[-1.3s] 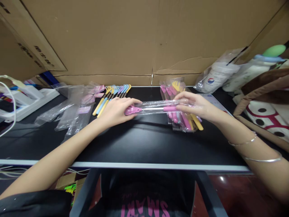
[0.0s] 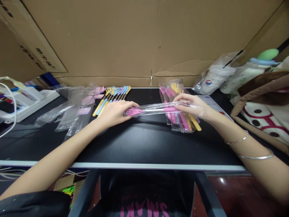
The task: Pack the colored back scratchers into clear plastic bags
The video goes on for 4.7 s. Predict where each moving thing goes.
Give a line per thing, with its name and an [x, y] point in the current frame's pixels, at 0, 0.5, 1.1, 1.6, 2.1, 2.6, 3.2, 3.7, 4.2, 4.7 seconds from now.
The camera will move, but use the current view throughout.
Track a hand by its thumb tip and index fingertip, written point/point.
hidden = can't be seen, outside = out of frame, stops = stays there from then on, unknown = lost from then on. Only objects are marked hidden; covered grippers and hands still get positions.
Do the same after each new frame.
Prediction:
pink back scratcher in clear bag: [157, 110] [156, 111] [158, 108] [161, 105] [162, 102] [162, 103] [158, 100] [159, 102] [157, 110] [157, 107]
left hand: [133, 115]/[137, 108] [137, 117]/[139, 110] [139, 116]/[140, 109] [139, 119]/[142, 114] [141, 114]/[142, 112] [140, 118]/[142, 111] [133, 110]/[136, 107] [131, 104]/[135, 103] [131, 103]/[136, 102] [131, 104]/[136, 98]
right hand: [174, 108]/[174, 105] [173, 106]/[174, 105] [181, 98]/[180, 97] [187, 92]/[183, 89] [190, 87]/[187, 87] [192, 88]/[190, 93] [184, 92]/[185, 94] [191, 87]/[186, 90] [179, 116]/[167, 110] [175, 112]/[168, 106]

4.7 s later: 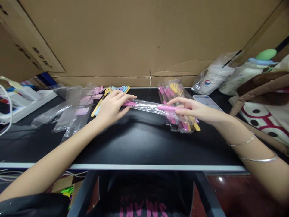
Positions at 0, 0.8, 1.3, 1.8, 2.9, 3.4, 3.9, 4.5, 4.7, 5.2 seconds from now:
pink back scratcher in clear bag: [156, 107] [179, 87] [188, 88] [184, 99] [188, 106] [183, 96] stops
yellow back scratcher: [126, 91] [126, 91] [126, 91] [126, 91] [126, 91] [126, 91] [121, 101] [125, 101] [127, 101] [129, 101]
left hand: [130, 104]/[134, 98] [133, 111]/[137, 108] [132, 111]/[136, 109] [132, 112]/[136, 111] [132, 114]/[134, 116] [128, 109]/[130, 109] [122, 106]/[122, 104] [126, 107]/[125, 105] [124, 105]/[126, 102] [125, 106]/[127, 102]
right hand: [174, 112]/[167, 106] [193, 91]/[193, 90] [204, 93]/[204, 90] [191, 107]/[192, 104] [197, 113]/[205, 120] [196, 99]/[200, 101] [183, 103]/[184, 104] [180, 105]/[182, 108] stops

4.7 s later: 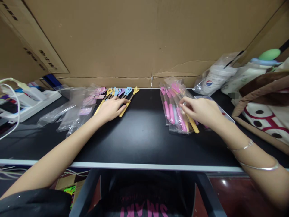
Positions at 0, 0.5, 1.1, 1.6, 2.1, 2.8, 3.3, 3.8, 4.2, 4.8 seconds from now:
yellow back scratcher: [129, 101] [131, 102] [141, 108] [146, 115] [149, 115] [153, 112] stops
left hand: [126, 105]/[128, 102] [127, 106]/[129, 103] [137, 114]/[140, 110] [141, 121]/[146, 117] [141, 141]/[150, 123] [147, 134]/[153, 123] [146, 130]/[153, 122] [146, 130]/[153, 122] [142, 125]/[148, 119] [91, 117]/[95, 110]
right hand: [182, 105]/[182, 106] [181, 107]/[181, 108] [180, 108]/[182, 109] [180, 108]/[181, 109] [181, 108]/[181, 109] [180, 109]/[181, 110] [189, 104]/[192, 103] [188, 104]/[188, 100] [187, 104]/[188, 100] [190, 100]/[190, 100]

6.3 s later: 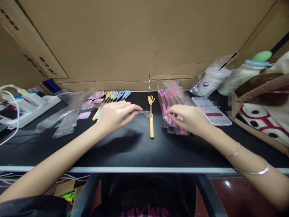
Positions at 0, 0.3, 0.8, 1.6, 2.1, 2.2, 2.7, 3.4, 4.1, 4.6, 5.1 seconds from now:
clear plastic bag: [124, 110] [129, 116] [129, 116] [128, 115] [130, 116] stops
left hand: [135, 111]/[138, 110] [146, 117]/[147, 116] [146, 121]/[146, 118] [147, 123]/[144, 119] [150, 127]/[150, 117] [150, 127]/[150, 117] [151, 127]/[149, 117] [151, 130]/[147, 119] [149, 127]/[147, 117] [147, 123]/[145, 114] [147, 122]/[145, 116]
right hand: [170, 114]/[167, 117] [162, 127]/[154, 126] [160, 128]/[152, 121] [151, 118]/[152, 121] [152, 119]/[153, 123] [152, 119]/[153, 123] [153, 118]/[153, 121] [152, 119]/[153, 122] [154, 117]/[155, 120] [158, 115]/[158, 119] [158, 115]/[158, 118]

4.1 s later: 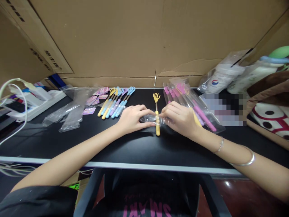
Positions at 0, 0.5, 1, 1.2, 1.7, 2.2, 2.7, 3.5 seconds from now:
yellow back scratcher: [157, 113] [157, 113] [157, 113] [157, 113] [157, 113] [157, 113] [157, 113] [161, 117]
clear plastic bag: [138, 117] [138, 115] [138, 115] [134, 115] [132, 118] [132, 119] [129, 118] [133, 116]
left hand: [156, 125]/[153, 115] [153, 121]/[151, 112] [153, 120]/[151, 114] [153, 120]/[150, 114] [151, 119]/[149, 115] [151, 121]/[152, 113] [150, 117]/[151, 112] [149, 115]/[150, 110]
right hand: [162, 115]/[162, 118] [166, 113]/[166, 117] [166, 113]/[166, 116] [166, 113]/[165, 117] [164, 113]/[162, 113] [163, 113]/[160, 111] [167, 109]/[167, 109] [160, 119]/[161, 120]

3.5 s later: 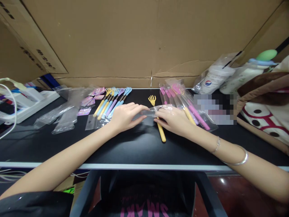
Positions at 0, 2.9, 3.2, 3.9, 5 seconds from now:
yellow back scratcher: [157, 117] [158, 117] [158, 117] [159, 117] [175, 101]

